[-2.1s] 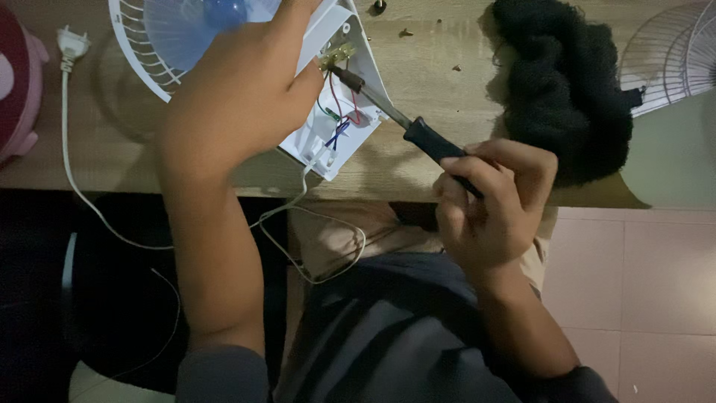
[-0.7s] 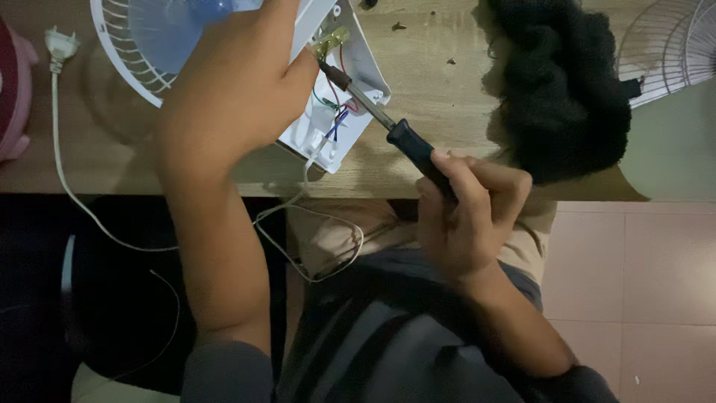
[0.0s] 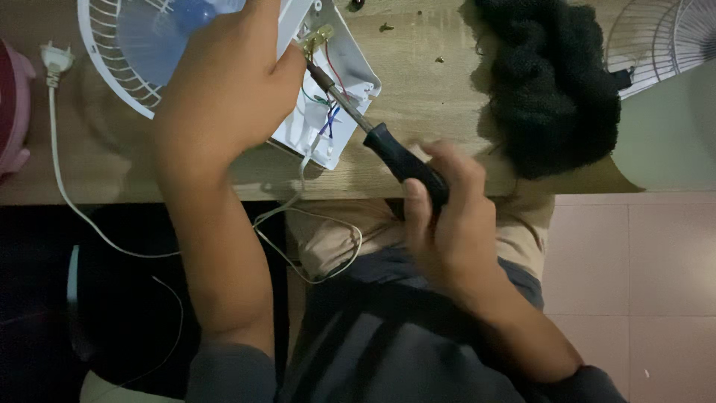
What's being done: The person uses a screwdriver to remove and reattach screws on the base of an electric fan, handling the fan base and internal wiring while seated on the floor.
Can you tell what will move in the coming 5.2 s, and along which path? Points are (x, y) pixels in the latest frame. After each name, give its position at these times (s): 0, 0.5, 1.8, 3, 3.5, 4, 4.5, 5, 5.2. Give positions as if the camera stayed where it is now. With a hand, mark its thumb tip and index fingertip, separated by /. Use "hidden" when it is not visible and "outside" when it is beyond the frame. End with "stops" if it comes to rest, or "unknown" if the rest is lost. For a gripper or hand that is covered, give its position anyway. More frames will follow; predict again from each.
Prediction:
black-handled screwdriver: (375, 134) (393, 120) (379, 130) (378, 140) (378, 133) (384, 131) (397, 124) (402, 102) (393, 118)
white electric fan with blue blades: (241, 50) (241, 52) (237, 47) (257, 40) (249, 43) (228, 43) (214, 46) (211, 35) (208, 45)
left hand: (293, 44)/outside (294, 49)/outside (298, 50)/outside (324, 35)/outside (314, 25)/outside (308, 25)/outside (306, 9)/outside (308, 3)/outside (317, 1)/outside
right hand: (412, 187)/(437, 149) (441, 171)/(475, 100) (412, 186)/(434, 140) (395, 201)/(408, 152) (402, 189)/(412, 144) (425, 188)/(441, 149) (447, 165)/(458, 135) (448, 131)/(450, 108) (449, 165)/(461, 121)

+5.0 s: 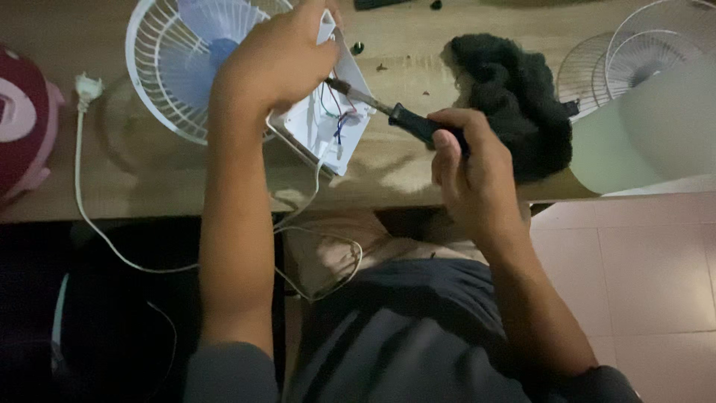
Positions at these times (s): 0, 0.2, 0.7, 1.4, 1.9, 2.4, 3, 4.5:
right hand: (434, 134)/(435, 119) (436, 154)/(442, 120) (425, 148)/(424, 125) (447, 131)/(431, 130) (416, 156)/(419, 122) (410, 144)/(420, 117) (412, 121)/(418, 89) (399, 127)/(419, 111)

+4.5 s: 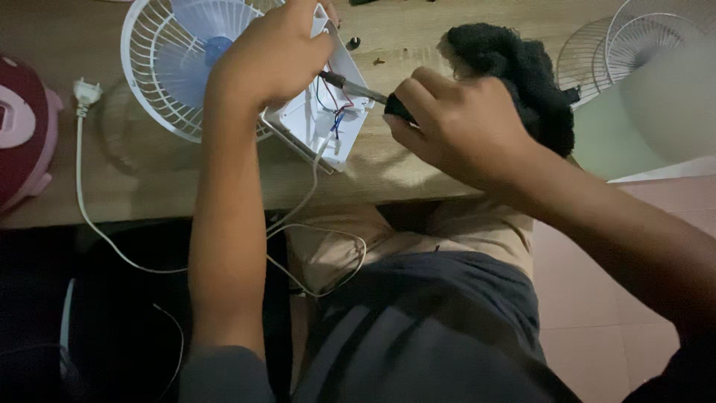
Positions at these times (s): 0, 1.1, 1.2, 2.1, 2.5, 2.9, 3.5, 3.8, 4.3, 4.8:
black-handled screwdriver: (392, 104) (386, 89) (378, 87) (389, 99) (357, 91) (388, 103) (365, 100) (383, 120) (363, 103) (362, 84)
left hand: (327, 39)/(322, 13) (326, 33)/(318, 33) (328, 36)/(321, 25) (326, 45)/(330, 21) (329, 41)/(325, 15) (327, 51)/outside (322, 27)/(336, 22) (319, 29)/(329, 41) (333, 22)/(342, 36) (322, 36)/(324, 42)
right hand: (392, 121)/(411, 104) (394, 74)/(389, 70) (399, 96)/(400, 73) (384, 116)/(376, 81) (381, 119)/(368, 77) (383, 125)/(384, 76) (375, 111)/(363, 102) (388, 144)/(383, 116) (358, 114)/(353, 112) (409, 103)/(368, 66)

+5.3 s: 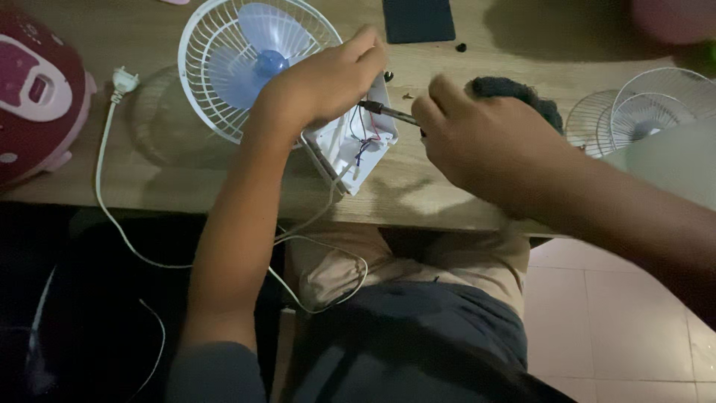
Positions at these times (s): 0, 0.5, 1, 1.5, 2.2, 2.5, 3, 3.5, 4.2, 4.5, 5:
black-handled screwdriver: (414, 121) (437, 124) (484, 117) (460, 123) (414, 126) (397, 123) (406, 141) (392, 137) (403, 133) (412, 114) (406, 118)
white electric fan with blue blades: (290, 87) (292, 87) (303, 93) (311, 97) (309, 102) (305, 100) (309, 100) (311, 101) (307, 105) stops
left hand: (377, 58)/(371, 58) (383, 55)/(377, 60) (382, 86)/(375, 76) (376, 85)/(373, 83) (367, 95)/(373, 90) (372, 92)/(376, 89) (362, 125)/(370, 76) (361, 115)/(367, 70) (362, 113)/(373, 75) (371, 107)/(379, 72) (362, 105)/(365, 81)
right hand: (438, 140)/(436, 114) (434, 143)/(439, 112) (464, 129)/(469, 116) (453, 132)/(465, 127) (393, 114)/(394, 97) (386, 119)/(385, 96) (385, 129)/(384, 109) (379, 119)/(377, 103) (380, 111)/(401, 103) (377, 113)/(393, 116) (380, 116)/(390, 115)

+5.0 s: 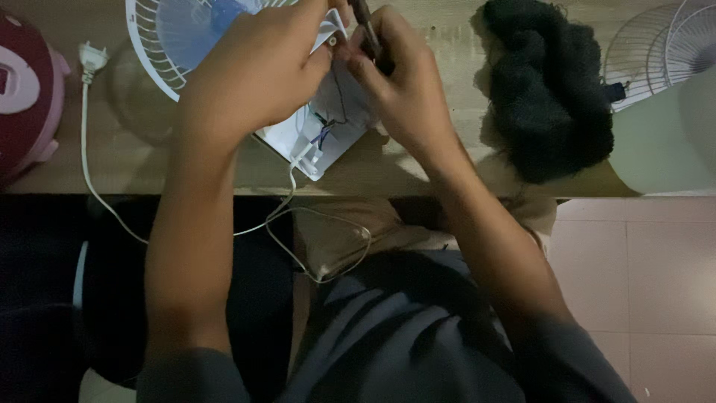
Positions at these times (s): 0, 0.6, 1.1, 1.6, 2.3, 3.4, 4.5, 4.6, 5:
black-handled screwdriver: (380, 58) (419, 79) (446, 102) (434, 96) (429, 101) stops
white electric fan with blue blades: (256, 54) (247, 57) (251, 55) (247, 58) (243, 75) (245, 75) (236, 61) stops
left hand: (327, 45)/(326, 9) (322, 41)/(314, 12) (320, 43)/(304, 32) (318, 47)/(304, 47) (331, 49)/(311, 62) (326, 59)/(306, 74) (400, 124)/(387, 104) (396, 131)/(381, 117) (342, 129)/(338, 116)
right hand: (349, 58)/(362, 55) (405, 72)/(398, 47) (429, 122)/(438, 74) (435, 114)/(442, 96) (339, 156)/(333, 135) (356, 151)/(345, 138) (461, 106)/(404, 114) (451, 115)/(406, 120) (442, 148)/(467, 109)

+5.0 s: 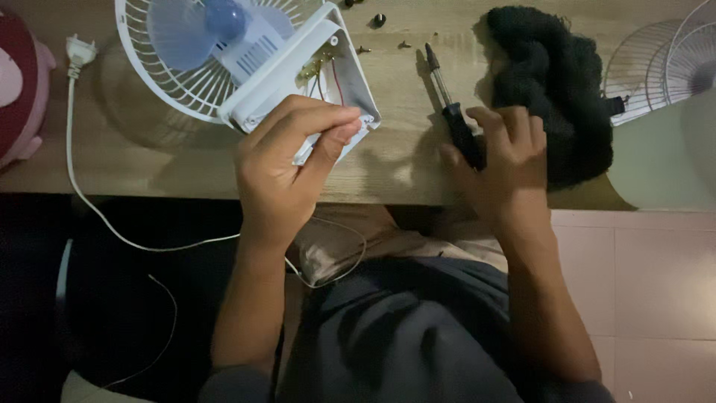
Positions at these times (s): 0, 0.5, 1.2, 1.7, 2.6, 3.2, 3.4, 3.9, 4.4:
black-handled screwdriver: (451, 110) (476, 118) (435, 195) (418, 195) (419, 191) (422, 194) (420, 192) (411, 191) (411, 182)
small metal screw: hidden (360, 122) (375, 132) (351, 120) (353, 121) (356, 130) (354, 127) (350, 126) (347, 109)
left hand: (353, 131)/(349, 118) (348, 129)/(367, 120) (357, 134)/(373, 131) (329, 123)/(353, 119) (336, 120)/(354, 123) (340, 128)/(359, 134) (337, 131)/(356, 133) (341, 135)/(352, 125) (334, 120)/(351, 112)
right hand: (446, 149)/(472, 111) (482, 151)/(491, 128) (444, 214)/(453, 186) (429, 217)/(434, 187) (440, 214)/(434, 190) (453, 211)/(430, 197) (452, 209)/(425, 196) (445, 201)/(427, 218) (441, 202)/(423, 179)

